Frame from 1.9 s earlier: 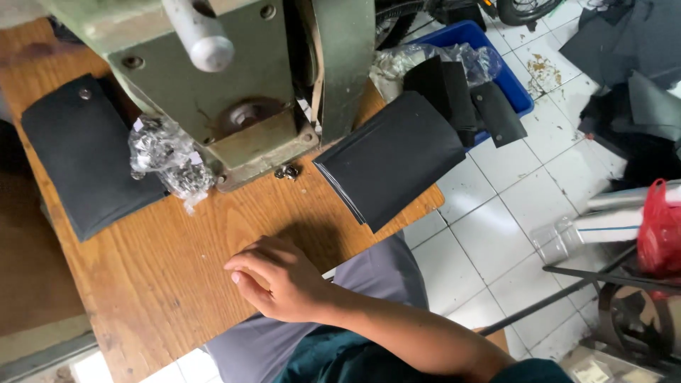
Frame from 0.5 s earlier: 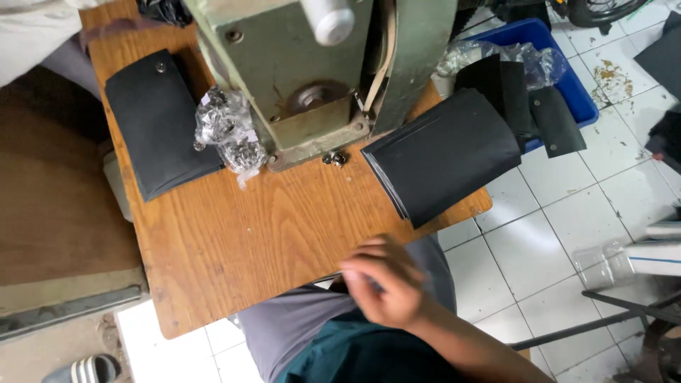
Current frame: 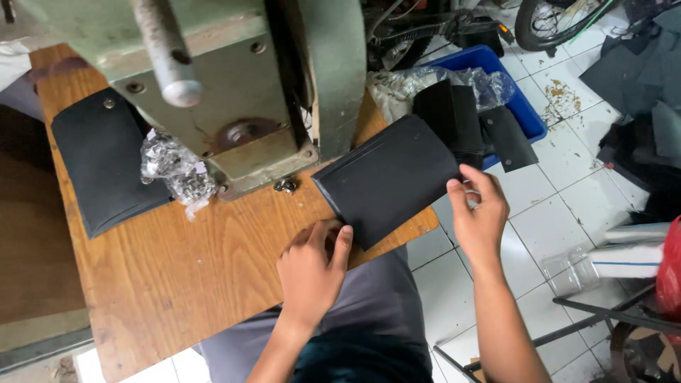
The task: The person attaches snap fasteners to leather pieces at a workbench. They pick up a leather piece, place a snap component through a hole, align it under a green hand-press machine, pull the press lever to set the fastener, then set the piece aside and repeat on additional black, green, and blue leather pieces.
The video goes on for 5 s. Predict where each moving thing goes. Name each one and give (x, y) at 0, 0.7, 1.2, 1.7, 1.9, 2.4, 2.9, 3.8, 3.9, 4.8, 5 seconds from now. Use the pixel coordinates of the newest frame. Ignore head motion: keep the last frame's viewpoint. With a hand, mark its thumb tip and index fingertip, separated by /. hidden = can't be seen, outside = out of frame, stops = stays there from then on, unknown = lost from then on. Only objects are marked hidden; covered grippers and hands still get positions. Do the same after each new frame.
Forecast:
black leather piece with green back: (387, 179) (338, 248) (193, 305) (172, 299) (179, 291) (165, 285) stops
metal snap fastener part: (280, 186) (280, 186) (280, 186) (280, 186) (275, 194) (260, 222) (255, 245) (296, 214) (301, 215) (285, 259) (261, 282)
metal snap fastener part: (289, 185) (289, 185) (289, 185) (289, 185) (282, 195) (257, 221) (251, 245) (267, 213) (269, 209) (262, 207) (262, 207)
left hand: (344, 231)/(337, 232) (276, 286)/(263, 264) (197, 312)/(132, 284) (182, 301)/(166, 275) (195, 291)/(180, 268) (219, 257)/(213, 235) (256, 256)/(242, 239) (265, 209)/(254, 196) (252, 211)/(237, 193) (222, 299)/(210, 278) (234, 314)/(214, 301)
right hand: (453, 185)/(461, 169) (401, 280)/(391, 255) (290, 298)/(286, 274) (273, 216)/(266, 190) (270, 212)/(269, 196) (261, 230)/(260, 233) (254, 246)/(237, 237) (289, 222)/(289, 218) (294, 221)/(294, 217) (284, 269)/(273, 255) (272, 292)/(265, 277)

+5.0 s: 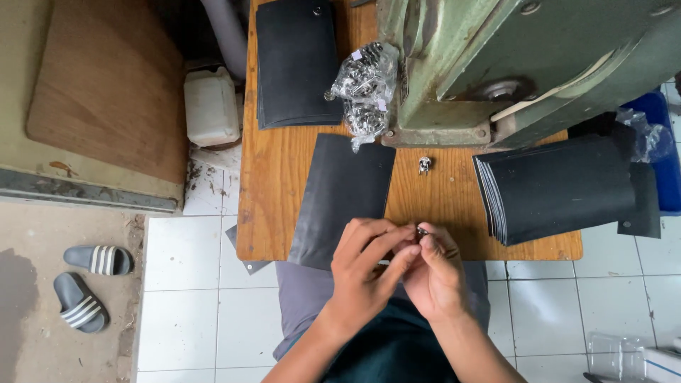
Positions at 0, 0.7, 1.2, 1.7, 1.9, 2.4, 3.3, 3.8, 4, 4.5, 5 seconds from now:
black leather piece with green back: (343, 197) (343, 197) (343, 197) (343, 197) (343, 197) (350, 204) (340, 196) (340, 199) (334, 201) (318, 202) (323, 206)
metal snap fastener part: (420, 232) (405, 238) (402, 246) (404, 250) (406, 248) (392, 229) (384, 213) (382, 203) (384, 203) (396, 217) (393, 245)
left hand: (419, 248)/(412, 229) (399, 245)/(401, 238) (396, 248)/(396, 241) (386, 252)/(398, 245) (392, 250)/(399, 241) (341, 225)/(305, 200) (344, 225)/(295, 192) (334, 214)/(298, 211) (322, 221)/(293, 207) (325, 252)/(340, 252) (341, 262)/(343, 250)
right hand: (426, 245)/(427, 229) (415, 252)/(412, 243) (408, 258)/(410, 248) (409, 264)/(412, 255) (413, 261)/(416, 252) (396, 240)/(394, 233) (386, 220)/(385, 217) (384, 211)/(383, 207) (387, 211)/(386, 207) (397, 229)/(395, 213) (395, 262)/(392, 238)

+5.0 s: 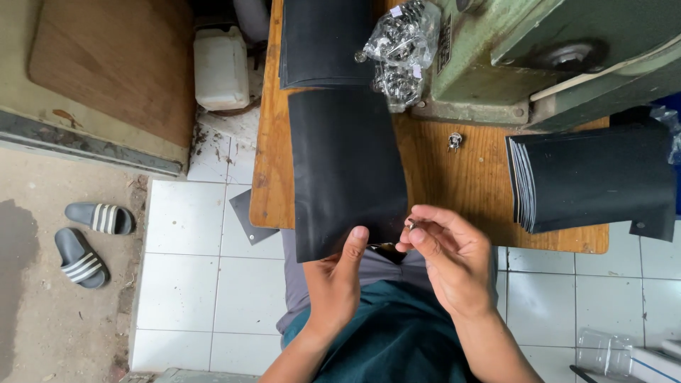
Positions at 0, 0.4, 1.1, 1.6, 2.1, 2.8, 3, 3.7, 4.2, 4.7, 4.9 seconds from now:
black leather piece with green back: (347, 172) (356, 149) (366, 154) (391, 150) (389, 153) (415, 152) (398, 147) (373, 169) (331, 207) (373, 225) (356, 206)
metal snap fastener part: (410, 223) (416, 225) (413, 225) (415, 232) (414, 235) hidden hidden (380, 227) (298, 208) (345, 221) (331, 217)
left hand: (361, 233)/(364, 221) (375, 234)/(375, 219) (380, 237)/(375, 210) (386, 242)/(389, 238) (382, 239)/(389, 224) (391, 244)/(395, 247) (379, 229)/(385, 230) (369, 247)/(367, 225) (283, 215)/(291, 210) (338, 223)/(339, 211) (313, 210)/(314, 204)
right hand: (417, 238)/(415, 213) (422, 237)/(425, 222) (415, 235)/(419, 225) (419, 239)/(421, 230) (420, 243)/(420, 233) (411, 232)/(428, 185) (409, 226)/(415, 188) (399, 223)/(390, 209) (350, 219)/(349, 195) (355, 221)/(360, 214) (385, 199)/(392, 187)

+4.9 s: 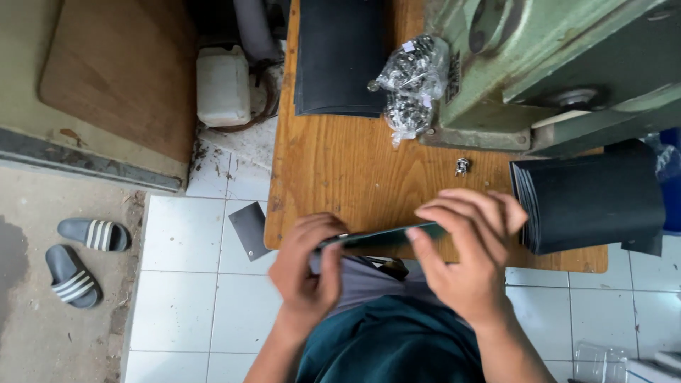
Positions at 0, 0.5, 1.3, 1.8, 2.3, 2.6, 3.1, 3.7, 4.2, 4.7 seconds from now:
black leather piece with green back: (385, 236) (374, 198) (380, 240) (379, 244) (374, 239) (372, 237) (371, 242) (380, 232) stops
metal snap fastener part: (356, 244) (325, 234) (341, 208) hidden hidden hidden hidden hidden (338, 193) (338, 191)
left hand: (341, 239)/(344, 233) (313, 232)/(321, 227) (329, 213)/(328, 213) (337, 202)/(339, 178) (335, 201)/(338, 172) (334, 199)/(336, 171) (334, 199)/(329, 171) (330, 197)/(322, 181) (328, 193)/(316, 183) (327, 196)/(315, 176)
right hand: (409, 228)/(418, 216) (466, 209)/(463, 192) (405, 215)/(406, 201) (356, 201)/(346, 196) (350, 192)/(342, 193) (351, 194)/(344, 193) (365, 209)/(349, 196) (338, 187)/(337, 188) (343, 185)/(351, 179) (349, 200)/(345, 177)

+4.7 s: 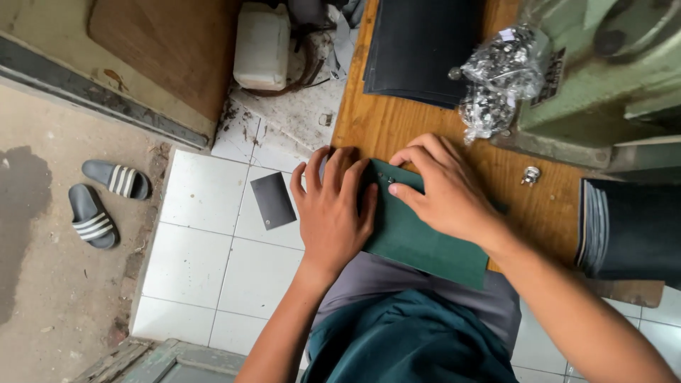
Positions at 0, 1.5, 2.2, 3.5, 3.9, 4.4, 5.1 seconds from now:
black leather piece with green back: (424, 229) (440, 266) (434, 251) (431, 201) (431, 201) (422, 202) (412, 195)
metal snap fastener part: (386, 179) hidden (397, 212) (386, 152) (386, 152) (393, 153) (388, 149)
metal snap fastener part: (530, 176) (530, 176) (530, 176) (530, 176) (530, 176) (530, 176) (535, 189)
left hand: (374, 183)/(367, 160) (410, 216)/(407, 230) (376, 195)/(389, 214) (366, 158)/(334, 122) (396, 219)/(404, 200) (456, 263)/(454, 229) (511, 220)/(521, 208)
right hand: (395, 190)/(395, 165) (429, 233)/(431, 241) (452, 225)/(449, 217) (526, 205)/(543, 179) (524, 224)/(526, 216) (529, 213)/(543, 188) (538, 201)/(545, 183)

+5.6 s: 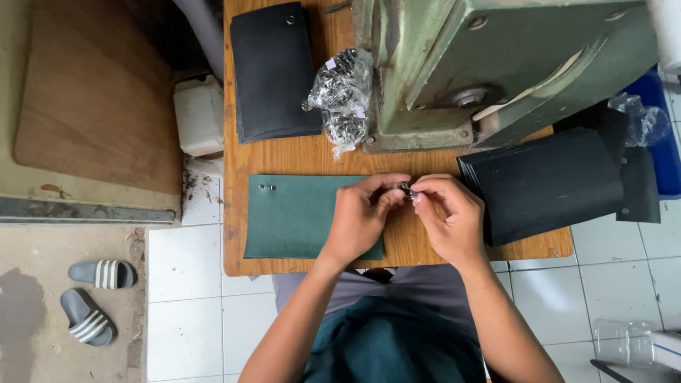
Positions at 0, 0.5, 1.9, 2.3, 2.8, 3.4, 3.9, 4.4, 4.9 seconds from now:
round metal snap half: (403, 186) (413, 156) stops
left hand: (403, 192)/(407, 182) (397, 190)/(413, 156) (396, 186)/(399, 191) (400, 189)/(402, 194) (400, 191)/(400, 198) stops
right hand: (417, 193)/(414, 187) (419, 189)/(420, 176) (412, 193)/(418, 180) (411, 193)/(412, 188) (410, 196)/(411, 189) (411, 199)/(413, 206) (409, 199)/(414, 198) (412, 198)/(413, 199) (406, 202)/(411, 201)

